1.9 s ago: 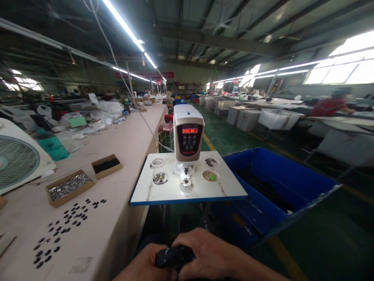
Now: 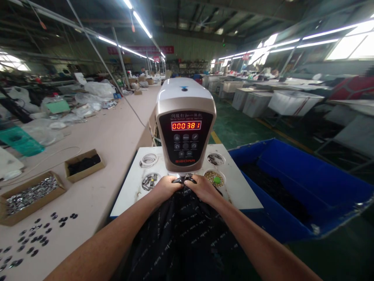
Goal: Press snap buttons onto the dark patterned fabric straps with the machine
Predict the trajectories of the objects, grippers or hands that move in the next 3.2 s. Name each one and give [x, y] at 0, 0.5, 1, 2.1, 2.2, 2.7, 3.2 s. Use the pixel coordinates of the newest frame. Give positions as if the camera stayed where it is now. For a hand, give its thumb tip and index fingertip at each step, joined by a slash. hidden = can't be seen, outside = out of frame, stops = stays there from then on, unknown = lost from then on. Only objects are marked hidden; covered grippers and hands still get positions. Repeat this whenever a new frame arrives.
left hand: [185, 185]/[185, 187] [184, 184]/[182, 187] [184, 184]/[181, 185] [179, 185]/[181, 185] [181, 187]/[181, 185] [180, 189]/[180, 185] [178, 189]/[179, 184]

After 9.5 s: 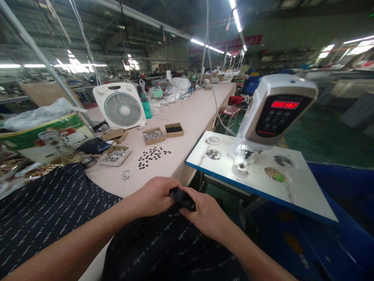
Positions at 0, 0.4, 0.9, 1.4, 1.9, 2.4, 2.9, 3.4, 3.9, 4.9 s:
dark patterned fabric piece: [172, 242] [179, 240] [180, 236] [184, 250] [183, 250] [180, 245] [185, 239] [190, 247] [189, 246] [188, 241]
left hand: [172, 199]/[179, 198] [166, 215]/[170, 214] [175, 218]/[177, 218] [171, 244]/[175, 238] [172, 240]/[175, 236] [173, 232]/[177, 229] [166, 206]/[172, 207] [181, 241]/[181, 236] [177, 247]/[183, 237] [179, 231]/[181, 228]
right hand: [181, 211]/[177, 194] [183, 216]/[182, 215] [185, 225]/[190, 225] [182, 210]/[187, 221] [183, 229]/[187, 225] [183, 213]/[184, 216] [184, 217]/[184, 218] [186, 228]/[186, 226] [185, 225]/[185, 222] [183, 216]/[187, 219]

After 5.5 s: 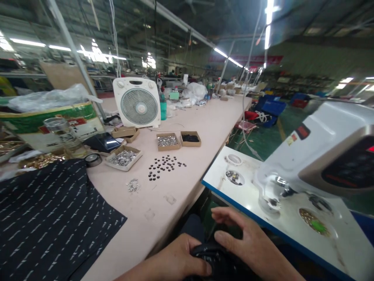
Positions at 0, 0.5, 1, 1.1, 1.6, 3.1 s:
dark patterned fabric piece: [210, 261] [214, 276] outside outside outside outside
small black snap button: hidden [158, 176] [165, 182] [176, 196] outside outside
right hand: [212, 233]/[208, 214] [161, 177]/[160, 177] [168, 182]/[167, 184] [178, 197]/[177, 199] outside outside

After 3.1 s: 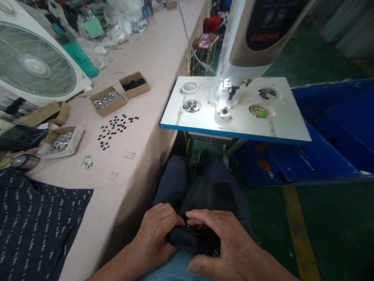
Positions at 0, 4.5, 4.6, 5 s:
right hand: [191, 263]/[186, 217] [236, 98]/[237, 98] [236, 97]/[237, 97] [238, 95]/[237, 97]

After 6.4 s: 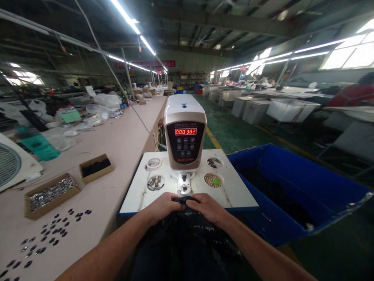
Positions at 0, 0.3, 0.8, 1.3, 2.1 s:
dark patterned fabric piece: [187, 234] [193, 224] [194, 219] stops
left hand: [186, 208]/[186, 208] [184, 192]/[185, 194] [184, 186]/[183, 188] [184, 186]/[183, 188] [182, 184]/[179, 184]
right hand: [187, 201]/[188, 207] [186, 187]/[189, 193] [185, 183]/[191, 188] [185, 181]/[186, 182] [190, 179]/[191, 179]

